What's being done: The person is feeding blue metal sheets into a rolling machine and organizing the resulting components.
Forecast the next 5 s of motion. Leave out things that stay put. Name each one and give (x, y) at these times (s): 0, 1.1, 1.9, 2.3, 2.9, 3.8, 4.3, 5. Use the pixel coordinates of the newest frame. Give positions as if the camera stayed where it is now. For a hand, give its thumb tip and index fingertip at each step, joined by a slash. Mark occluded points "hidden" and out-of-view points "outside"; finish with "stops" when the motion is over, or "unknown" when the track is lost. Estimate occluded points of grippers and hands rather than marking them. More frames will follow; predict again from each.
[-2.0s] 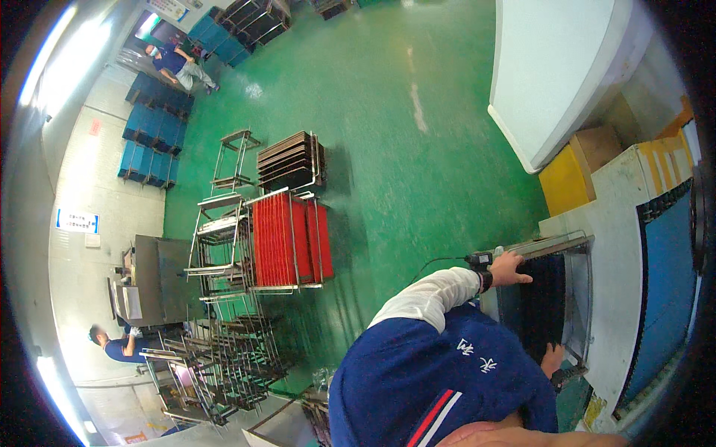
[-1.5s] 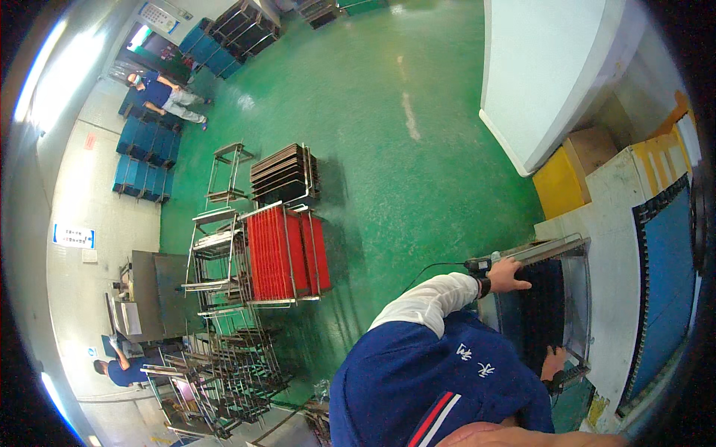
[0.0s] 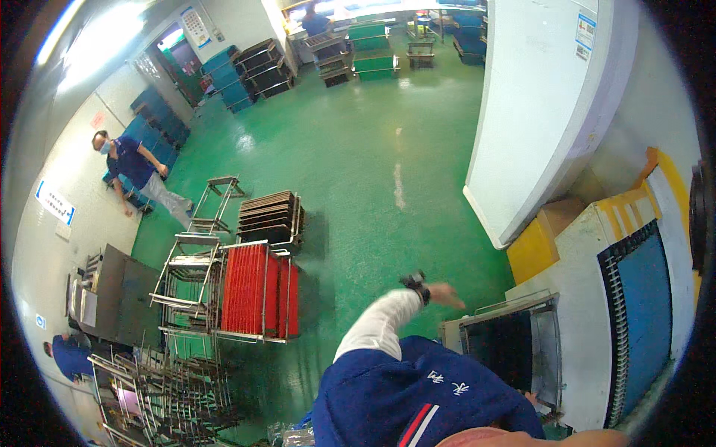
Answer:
left hand: (461, 302)/(452, 291) (491, 337)/(481, 323) (495, 333)/(484, 318) (490, 331)/(480, 316) (491, 333)/(480, 322) (496, 370)/(514, 359) (497, 391)/(516, 379) (492, 384)/(511, 375)
right hand: (520, 386)/(530, 386) (517, 394)/(525, 398) (522, 393)/(526, 395) (521, 391)/(526, 393) (513, 385)/(514, 386) (517, 384)/(517, 386) (516, 383)/(516, 385) (512, 391)/(516, 393)

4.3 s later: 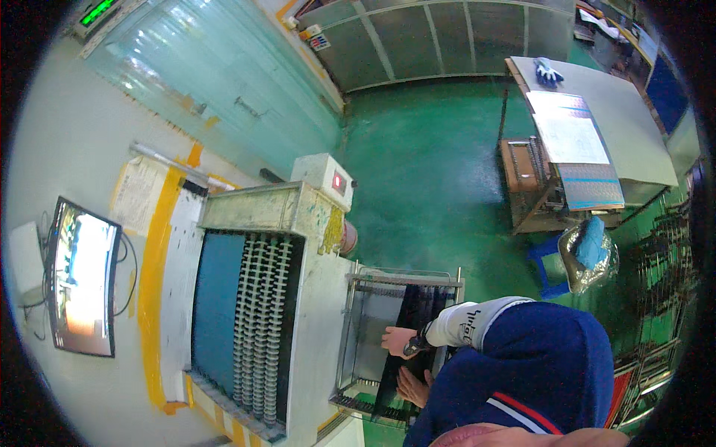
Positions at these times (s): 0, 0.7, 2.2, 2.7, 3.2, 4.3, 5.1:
blue metal sheet: (397, 344) (393, 358) (310, 386) (298, 353) (285, 372) (276, 386) (265, 379)
blue metal sheet: (402, 344) (398, 358) (312, 375) (308, 343) (298, 323) (281, 299) (272, 294)
left hand: (427, 368)/(403, 367) (428, 367)/(405, 367) (375, 440)/(373, 427) (354, 437)/(354, 426) (353, 437)/(350, 430) (330, 434)/(328, 428) (316, 425)/(315, 420)
right hand: (401, 352)/(402, 350) (408, 346)/(405, 345) (307, 345)/(311, 346) (349, 285)/(350, 291) (365, 266)/(362, 270) (340, 258)/(341, 267) (329, 258)/(331, 263)

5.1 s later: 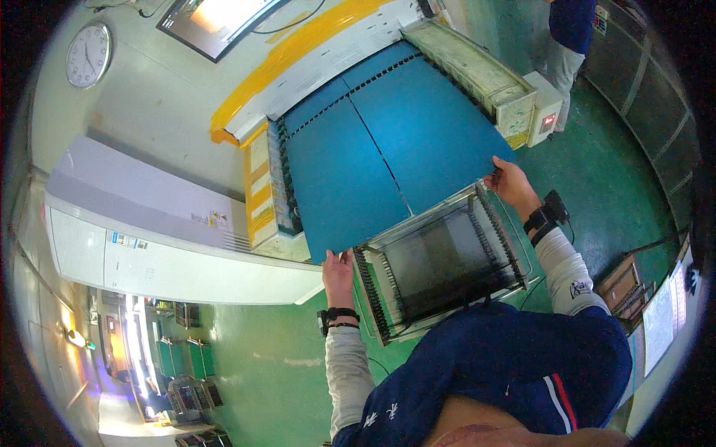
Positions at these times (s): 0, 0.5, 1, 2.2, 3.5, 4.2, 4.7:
blue metal sheet: (341, 179) (339, 174) (341, 170) (328, 137) stops
blue metal sheet: (431, 129) (428, 126) (428, 122) (403, 92) stops
left hand: (327, 252)/(331, 247) (328, 248)/(331, 243) (327, 242)/(331, 237) (353, 319)/(353, 318) (383, 316)/(376, 316) stops
right hand: (495, 157)/(491, 162) (493, 155)/(490, 160) (492, 151)/(489, 155) (451, 276)/(449, 272) (461, 276)/(455, 272) (473, 267)/(472, 260) (457, 278)/(462, 273)

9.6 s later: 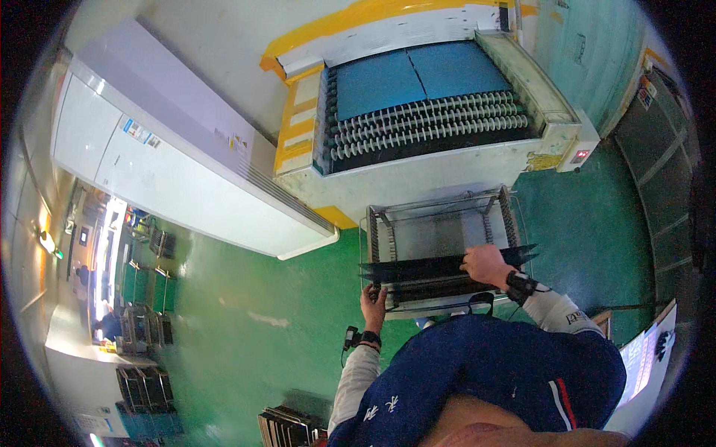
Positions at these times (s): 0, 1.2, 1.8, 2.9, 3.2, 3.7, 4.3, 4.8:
blue metal sheet: (442, 265) (407, 187) (407, 171) (402, 161) (397, 156) (398, 151) (398, 147) (397, 142)
blue metal sheet: (445, 269) (413, 186) (471, 169) (499, 148) (499, 144) (496, 140) (495, 136) (492, 132)
left hand: (385, 290)/(372, 285) (373, 277)/(379, 266) (372, 260)/(377, 253) (364, 239)/(367, 236) (360, 236)/(365, 229) (361, 227)/(364, 220) (364, 218)/(366, 215) (364, 213)/(366, 211)
right hand: (462, 276)/(470, 274) (456, 170)/(449, 176) (503, 259)/(497, 246) (544, 215)/(539, 220) (541, 206)/(536, 212) (539, 202)/(533, 209) (537, 195)/(531, 200) (535, 189)/(528, 194)

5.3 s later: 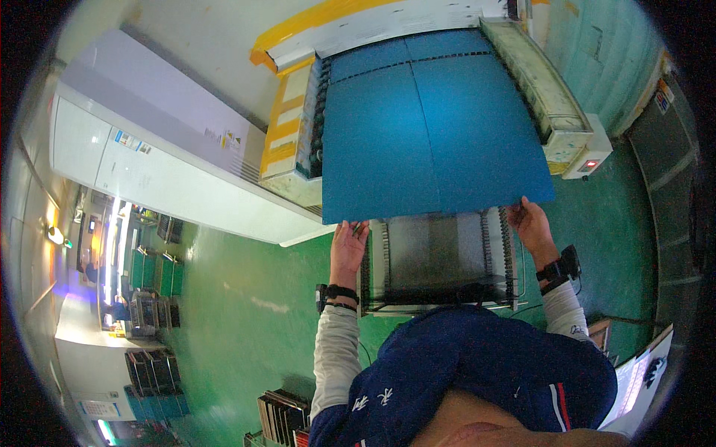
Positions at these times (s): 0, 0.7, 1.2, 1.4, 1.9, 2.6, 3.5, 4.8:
blue metal sheet: (376, 143) (361, 155) (361, 155) (361, 155) hidden hidden hidden hidden
left hand: (344, 222)/(349, 222) (336, 325)/(339, 319) (367, 335)/(372, 333) (349, 347)/(354, 344) (320, 398)/(325, 395) (268, 385)/(272, 383) (229, 391)/(232, 390) (181, 389)/(184, 388)
right hand: (527, 197)/(519, 200) (482, 226)/(475, 232) (484, 233)/(480, 233) (437, 251)/(434, 249) (290, 296)/(292, 298) (244, 300)/(249, 304) (223, 320)/(227, 322) (181, 334)/(183, 335)

